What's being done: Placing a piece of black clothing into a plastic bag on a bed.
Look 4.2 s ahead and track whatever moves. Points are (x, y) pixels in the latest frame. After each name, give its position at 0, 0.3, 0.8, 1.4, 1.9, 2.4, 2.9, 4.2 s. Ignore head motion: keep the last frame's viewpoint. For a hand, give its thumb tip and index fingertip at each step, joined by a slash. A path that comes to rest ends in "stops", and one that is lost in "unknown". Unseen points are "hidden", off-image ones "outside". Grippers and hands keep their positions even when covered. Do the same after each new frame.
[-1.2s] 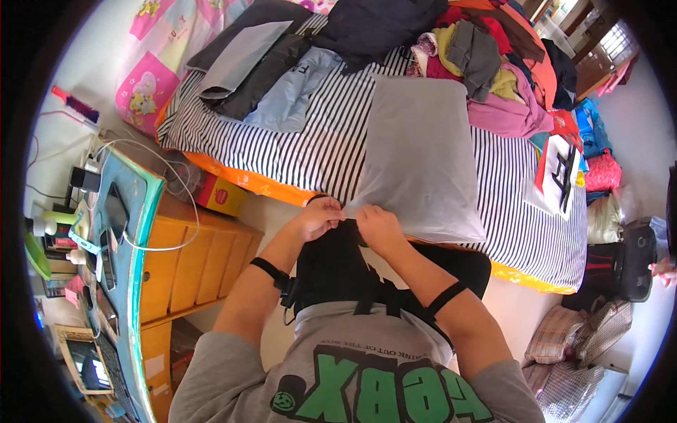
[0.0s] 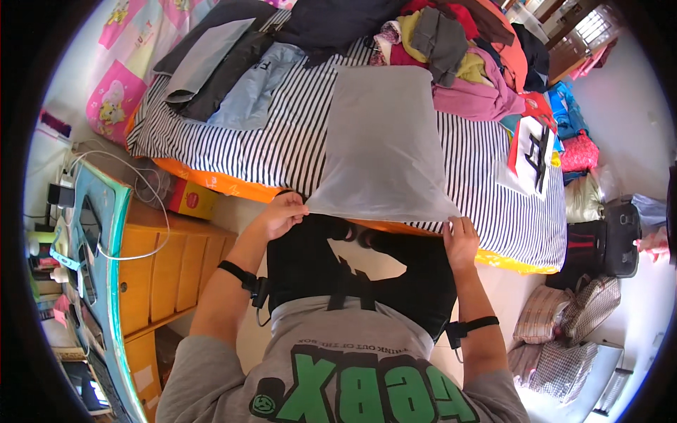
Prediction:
left hand: (306, 207)/(300, 203) (307, 207)/(303, 203) (333, 203)/(333, 193) (429, 231)/(426, 226) (385, 223)/(384, 219) (374, 226)/(373, 222) (355, 224)/(358, 219) (342, 169)/(332, 166)
right hand: (447, 224)/(452, 220) (451, 228)/(460, 213) (447, 219)/(448, 220) (439, 222)/(442, 221) (451, 215)/(455, 215) (451, 217)/(455, 216) (463, 218)/(470, 214) (407, 198)/(416, 201)

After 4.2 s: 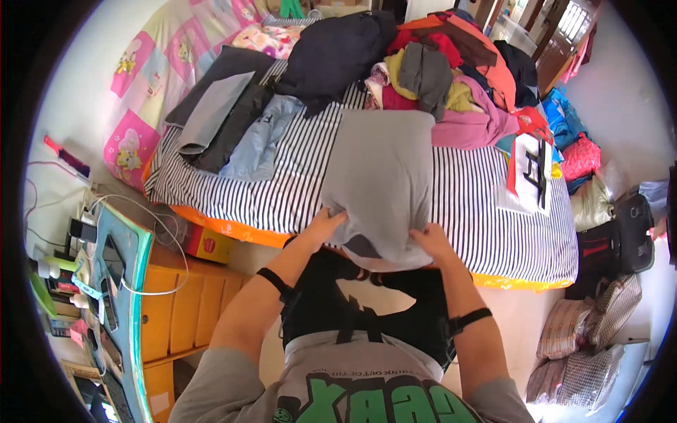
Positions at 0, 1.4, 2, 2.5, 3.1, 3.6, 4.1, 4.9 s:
frosted plastic bag containing black clothing: (380, 182) (386, 198) stops
left hand: (346, 212)/(338, 209) (309, 165)/(320, 172) (297, 170)/(292, 169) (372, 196)/(366, 162) unknown
right hand: (411, 233)/(420, 235) (445, 226)/(464, 199) (415, 227)/(426, 203) (410, 213)/(428, 185) (409, 216)/(427, 190) unknown

